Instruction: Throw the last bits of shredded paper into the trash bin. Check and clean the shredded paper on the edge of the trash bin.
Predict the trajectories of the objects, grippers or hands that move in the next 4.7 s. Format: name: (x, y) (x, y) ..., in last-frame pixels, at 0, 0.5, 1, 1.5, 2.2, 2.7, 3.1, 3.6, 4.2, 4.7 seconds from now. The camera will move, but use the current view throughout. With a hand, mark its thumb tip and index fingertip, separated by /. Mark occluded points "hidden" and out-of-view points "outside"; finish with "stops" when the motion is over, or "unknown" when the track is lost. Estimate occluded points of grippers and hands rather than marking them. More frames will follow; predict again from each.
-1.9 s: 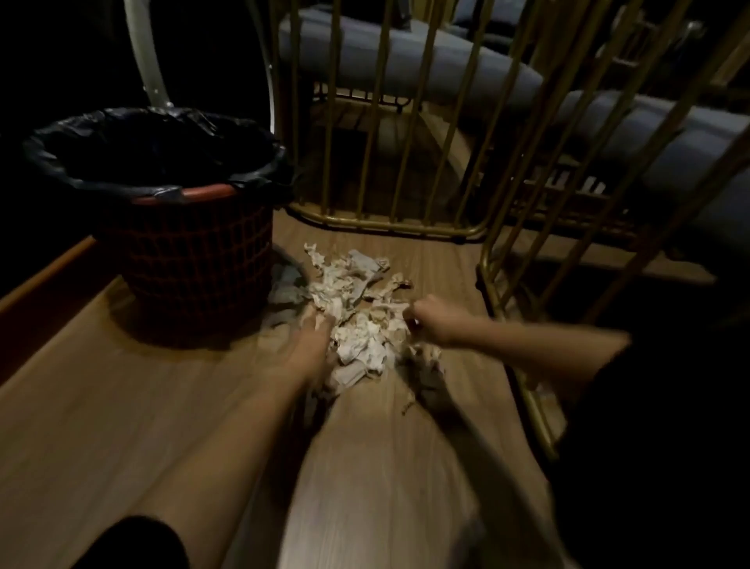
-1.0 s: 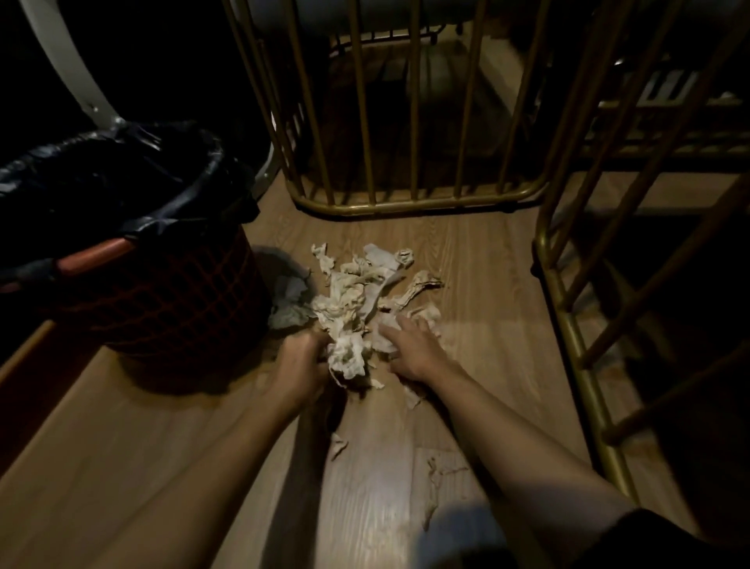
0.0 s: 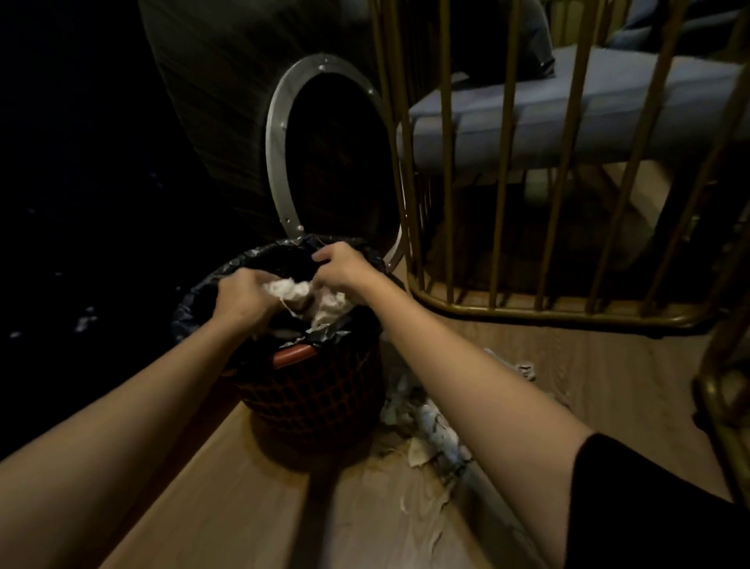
bunch of shredded paper: (441, 429) (475, 399) (460, 404) (481, 425) outside (502, 533) (398, 291) (327, 314) (333, 303) (333, 303)
left hand: (286, 295)/(280, 285) (461, 384)/(470, 368) (465, 443)/(444, 402) (435, 466)/(447, 443) outside/(476, 564) (459, 496)/(481, 485) (377, 276)/(392, 259) (286, 296)/(306, 270) outside/(516, 560) (417, 551)/(417, 557)
right hand: (308, 284)/(311, 259) (473, 369)/(473, 352) (469, 407)/(460, 385) (522, 413)/(505, 405) outside (549, 559)/(516, 537) (411, 294)/(401, 294) (325, 288)/(315, 260) outside outside

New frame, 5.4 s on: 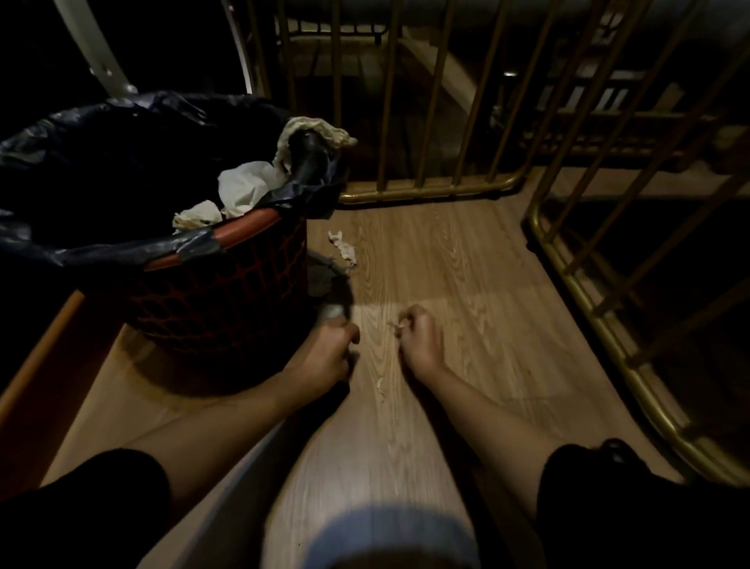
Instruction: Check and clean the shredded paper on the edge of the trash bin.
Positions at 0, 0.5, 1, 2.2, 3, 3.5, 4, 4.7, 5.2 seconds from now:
small torn paper scrap: (343, 248) (343, 248) (337, 240) (385, 400) (416, 346) (371, 375) (263, 105) hidden hidden
white paper scrap: hidden hidden (324, 280) (342, 318) (358, 356) (309, 391) (248, 145) hidden hidden
right hand: (411, 324)/(401, 318) (398, 305)/(392, 311) (341, 254)/(343, 253) (381, 391)/(383, 397) (415, 344)/(414, 345) (383, 373)/(378, 376) (272, 93)/(270, 93) (299, 310)/(294, 307) (326, 299)/(324, 301)

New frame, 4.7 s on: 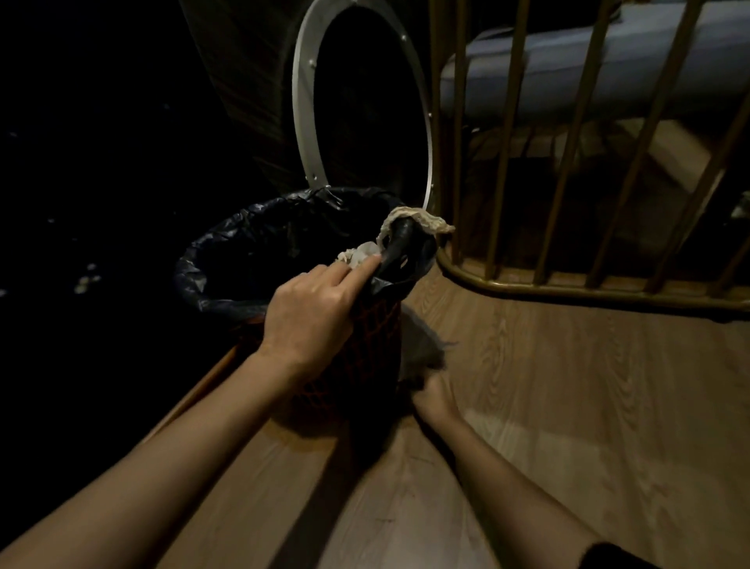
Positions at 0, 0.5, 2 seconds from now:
left hand: (340, 288)/(370, 253) (335, 296)/(366, 252) (374, 276)/(372, 256)
right hand: (411, 394)/(409, 387) (440, 392)/(437, 394) (339, 236)/(330, 215)

